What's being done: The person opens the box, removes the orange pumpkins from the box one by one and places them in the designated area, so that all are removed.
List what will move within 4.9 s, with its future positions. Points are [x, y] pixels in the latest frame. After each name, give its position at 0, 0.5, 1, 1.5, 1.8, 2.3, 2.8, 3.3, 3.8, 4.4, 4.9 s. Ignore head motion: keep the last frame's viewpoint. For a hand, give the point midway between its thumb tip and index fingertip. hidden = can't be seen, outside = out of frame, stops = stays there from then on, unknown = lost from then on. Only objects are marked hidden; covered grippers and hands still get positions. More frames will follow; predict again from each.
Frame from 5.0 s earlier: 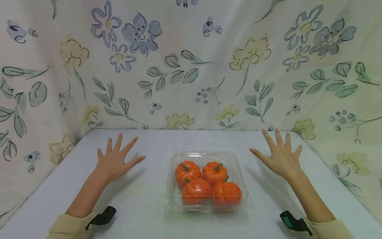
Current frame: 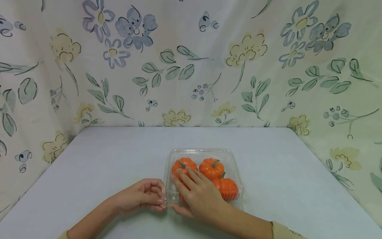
left hand: [162, 200] [162, 199] [162, 197] [162, 184] [162, 177] [165, 174] [175, 172] [186, 177] [197, 180] [223, 187] [235, 190]
right hand: [170, 193] [171, 192] [175, 189] [186, 187] [195, 184] [212, 178] [230, 172] [238, 167] [239, 166] [241, 173] [242, 179]

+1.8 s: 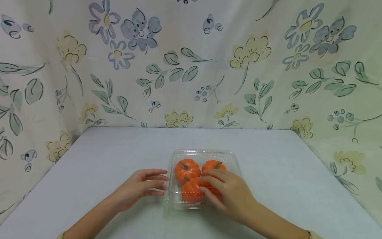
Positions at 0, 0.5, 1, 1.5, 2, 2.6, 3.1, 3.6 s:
left hand: [165, 178] [168, 176] [178, 174] [189, 178] [200, 182] [226, 189] [238, 192] [242, 195]
right hand: [198, 186] [215, 180] [233, 174] [241, 169] [242, 169] [244, 175] [245, 181] [246, 187]

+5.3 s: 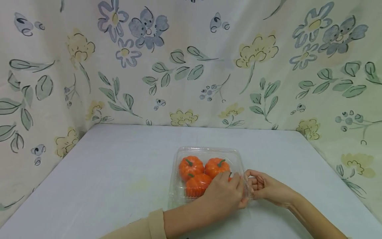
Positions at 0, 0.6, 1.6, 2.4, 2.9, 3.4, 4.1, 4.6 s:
clear plastic clamshell box: [209, 177] [210, 176] [210, 175] [210, 173] [211, 172] [211, 171] stops
left hand: [244, 190] [245, 192] [233, 189] [209, 181] [198, 174] [189, 161] [182, 150] [179, 145]

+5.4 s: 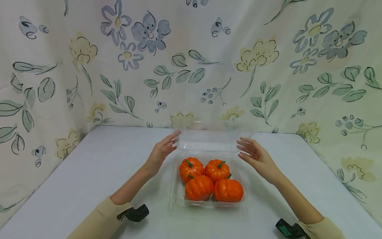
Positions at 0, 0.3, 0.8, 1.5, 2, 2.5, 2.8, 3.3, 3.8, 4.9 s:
left hand: [175, 138] [174, 135] [172, 133] [173, 136] [172, 139] [170, 140] [170, 140] [173, 142] [172, 146] [173, 160]
right hand: [240, 148] [239, 145] [236, 142] [235, 144] [234, 147] [234, 149] [234, 149] [235, 148] [236, 148] [225, 153]

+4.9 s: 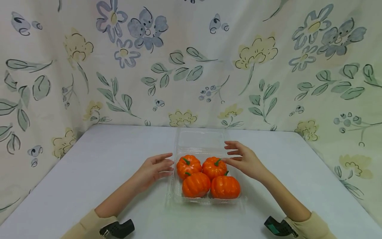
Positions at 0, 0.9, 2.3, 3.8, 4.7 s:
small orange pumpkin: [214, 168] [214, 168] [214, 167] [220, 154] [228, 146]
right hand: [224, 152] [214, 163] [211, 167] [221, 152] [230, 143]

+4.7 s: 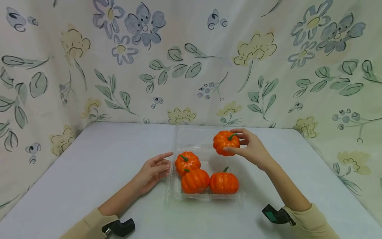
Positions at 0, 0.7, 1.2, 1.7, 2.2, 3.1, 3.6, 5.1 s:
small orange pumpkin: [226, 143] [235, 137] [239, 135] [243, 133] [247, 133] [248, 137] [248, 140] [247, 143]
right hand: [228, 140] [238, 134] [242, 132] [247, 129] [250, 129] [251, 133] [251, 137] [251, 138]

